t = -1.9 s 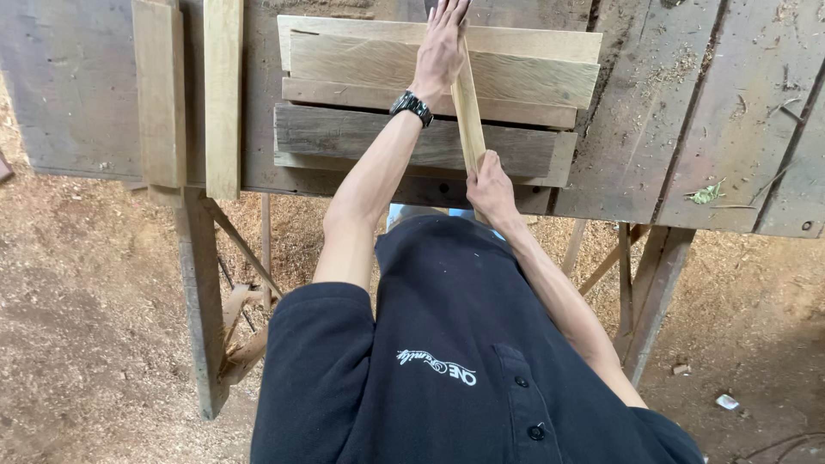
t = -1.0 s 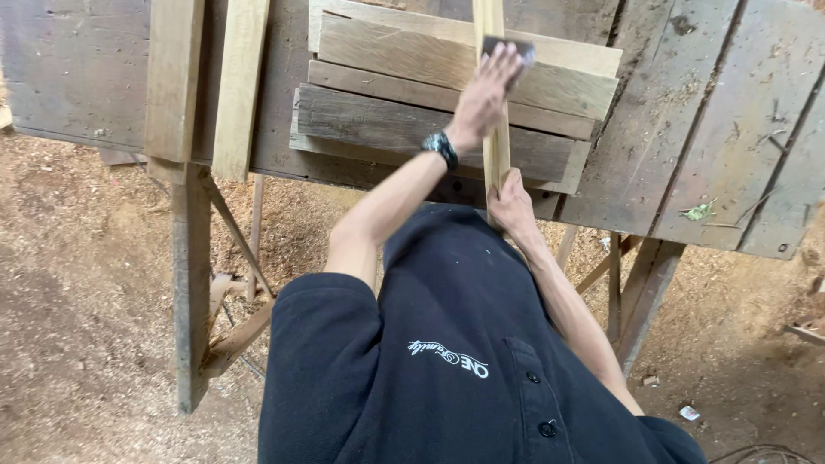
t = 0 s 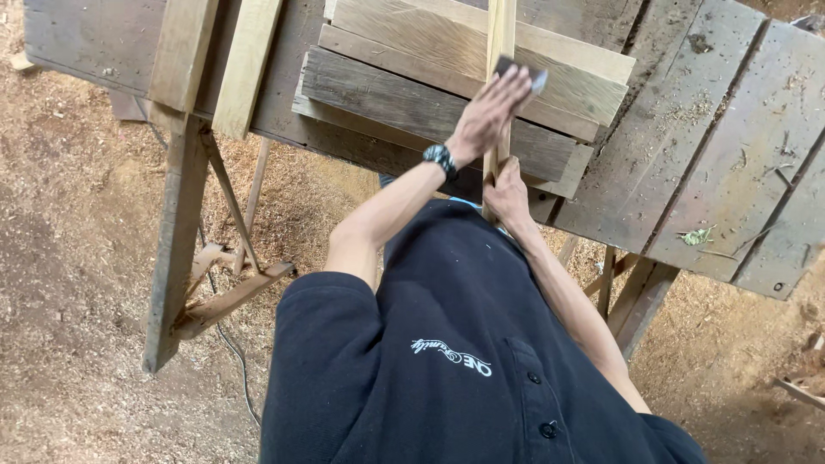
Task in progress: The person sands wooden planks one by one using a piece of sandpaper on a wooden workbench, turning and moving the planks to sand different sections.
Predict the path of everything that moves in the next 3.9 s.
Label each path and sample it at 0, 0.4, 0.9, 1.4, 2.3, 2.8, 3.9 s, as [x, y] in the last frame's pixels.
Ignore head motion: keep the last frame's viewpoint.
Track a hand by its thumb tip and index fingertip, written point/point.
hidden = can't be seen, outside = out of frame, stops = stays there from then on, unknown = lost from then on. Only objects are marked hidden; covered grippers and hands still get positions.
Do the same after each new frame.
dark sandpaper piece: [521, 75] [515, 74] [313, 95] [307, 86] [294, 70] [305, 99] [323, 149]
long pale wooden plank: [500, 84] [490, 79] [497, 50] [528, 39] [585, 132] [627, 268] [449, 82]
pale yellow wooden plank: [250, 52] [250, 52] [250, 52] [270, 39] [373, 12] [397, 20] [439, 34]
left hand: [502, 102]/[529, 79] [510, 101]/[522, 76] [286, 94]/[300, 101] [298, 86]/[241, 61] [342, 55]/outside unknown
right hand: [489, 174]/[505, 161] [488, 167]/[506, 150] [498, 167]/[514, 158] [513, 163]/[531, 156] [544, 204]/[555, 203] [562, 289]/[576, 294] [451, 166]/[469, 154]

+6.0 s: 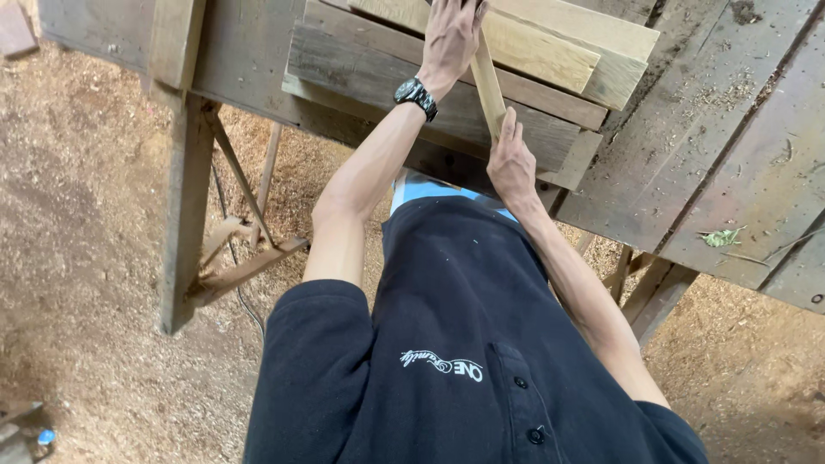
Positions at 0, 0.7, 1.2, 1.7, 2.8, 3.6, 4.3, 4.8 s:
dark sandpaper piece: [464, 4] outside [496, 31] [506, 4] outside outside outside [455, 3]
long pale wooden plank: [480, 54] [494, 48] [489, 23] [489, 25] [472, 10] [493, 26] [483, 21] [458, 20]
left hand: [482, 8]/outside [512, 21]/outside [502, 62]/[521, 27] [514, 35]/[531, 2] outside outside outside [464, 29]/outside
right hand: [495, 140]/[515, 106] [492, 145]/[521, 118] [492, 139]/[517, 113] [493, 138]/[522, 110] [489, 145]/[511, 113] [478, 144]/[505, 119] [474, 144]/[500, 121] [477, 145]/[498, 116]

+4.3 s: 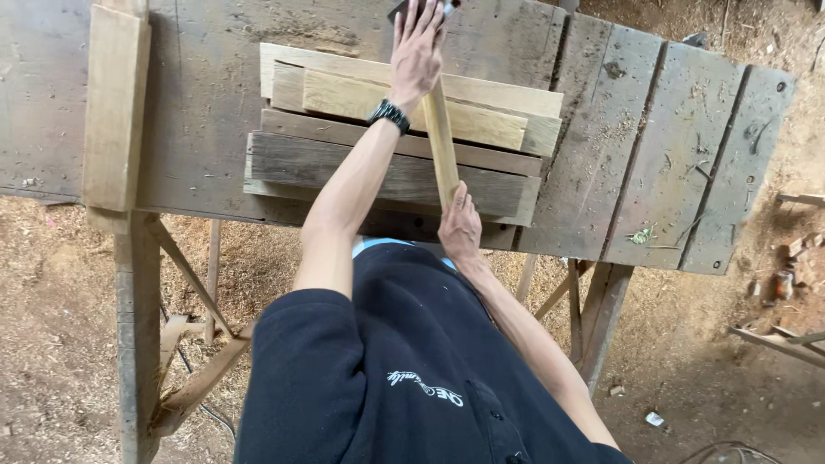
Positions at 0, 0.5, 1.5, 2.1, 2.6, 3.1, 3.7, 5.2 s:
dark sandpaper piece: [423, 9] [409, 92] hidden [378, 42] [412, 110] [410, 94] [408, 73] [429, 95]
long pale wooden plank: [434, 103] [416, 107] [414, 113] [403, 115] [411, 118] [411, 116] [428, 124] [433, 115]
left hand: [441, 35]/[440, 7] [421, 112]/[423, 85] unknown
right hand: [447, 204]/[466, 181] [452, 205]/[465, 178] [461, 217]/[472, 190] [451, 216]/[464, 189] [454, 220]/[466, 193] [451, 212]/[465, 185] [460, 202]/[472, 173] [450, 220]/[468, 194]

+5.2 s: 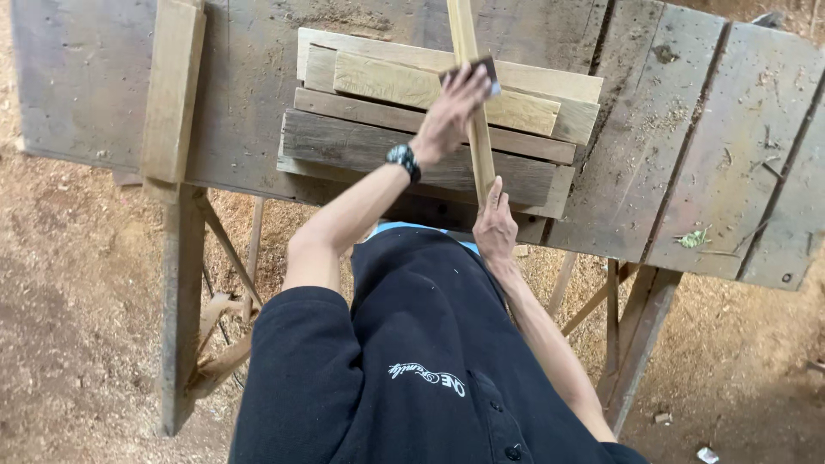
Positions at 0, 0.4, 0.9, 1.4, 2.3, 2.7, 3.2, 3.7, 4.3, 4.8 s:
dark sandpaper piece: [470, 77] [467, 48] [481, 83] [471, 132] [452, 121] [427, 44] [409, 25] [440, 101] [436, 100] [399, 25]
long pale wooden plank: [473, 97] [469, 95] [472, 96] [460, 81] [428, 81] [434, 83] [430, 80] [434, 92] stops
left hand: [475, 105]/[490, 81] [475, 76]/[487, 48] [479, 106]/[500, 82] [473, 150]/[487, 126] [456, 137]/[465, 112] [444, 69]/[450, 42] [435, 51]/[433, 23] [453, 117]/[456, 90] [450, 119]/[450, 94] [419, 45]/[416, 17]
right hand: [484, 204]/[503, 177] [479, 201]/[498, 176] [479, 203]/[500, 176] [474, 196]/[494, 170] [477, 192]/[488, 161] [482, 191]/[491, 156] [482, 190]/[492, 159] stops

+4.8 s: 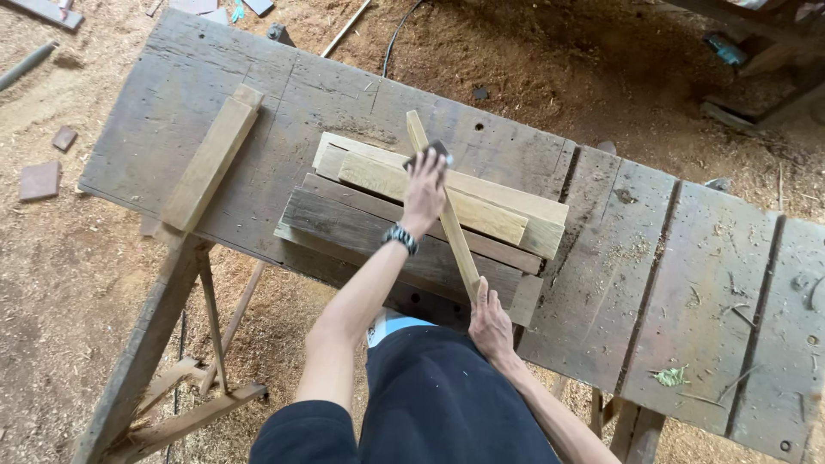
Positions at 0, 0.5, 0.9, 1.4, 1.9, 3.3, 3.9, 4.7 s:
dark sandpaper piece: [429, 159] [436, 172] [449, 205] [439, 165] [458, 224] [454, 231] [437, 171] [440, 188]
left hand: [442, 175]/[444, 156] [449, 192]/[452, 171] [463, 219]/[469, 200] [456, 178]/[454, 162] [462, 238]/[471, 220] [465, 249]/[467, 228] [452, 190]/[452, 170] [453, 206]/[459, 190]

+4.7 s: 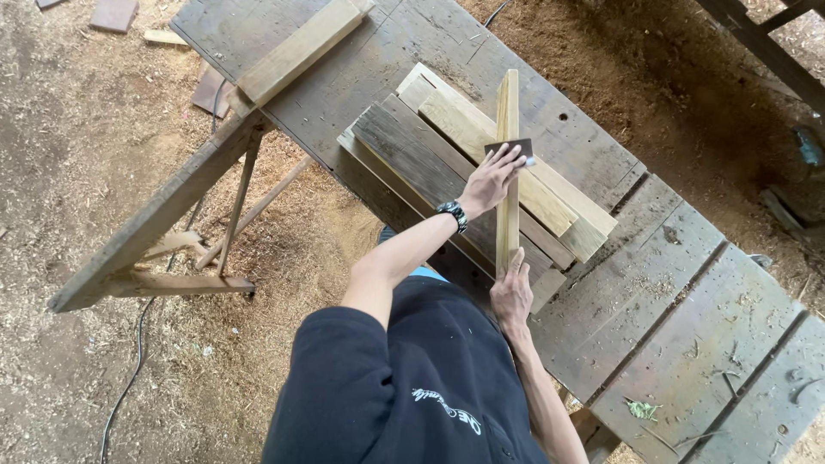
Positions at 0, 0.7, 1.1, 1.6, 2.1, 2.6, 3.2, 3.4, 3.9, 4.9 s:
dark sandpaper piece: [509, 153] [507, 141] [503, 205] [499, 121] [504, 175] [505, 131] [501, 89] [505, 91] [507, 176] [498, 143]
left hand: [514, 175]/[525, 162] [506, 162]/[524, 148] [505, 220]/[515, 204] [510, 142]/[519, 123] [509, 194]/[521, 176] [510, 152]/[521, 130] [510, 113]/[521, 91] [512, 117]/[521, 93] [507, 196]/[518, 176] [501, 163]/[511, 145]

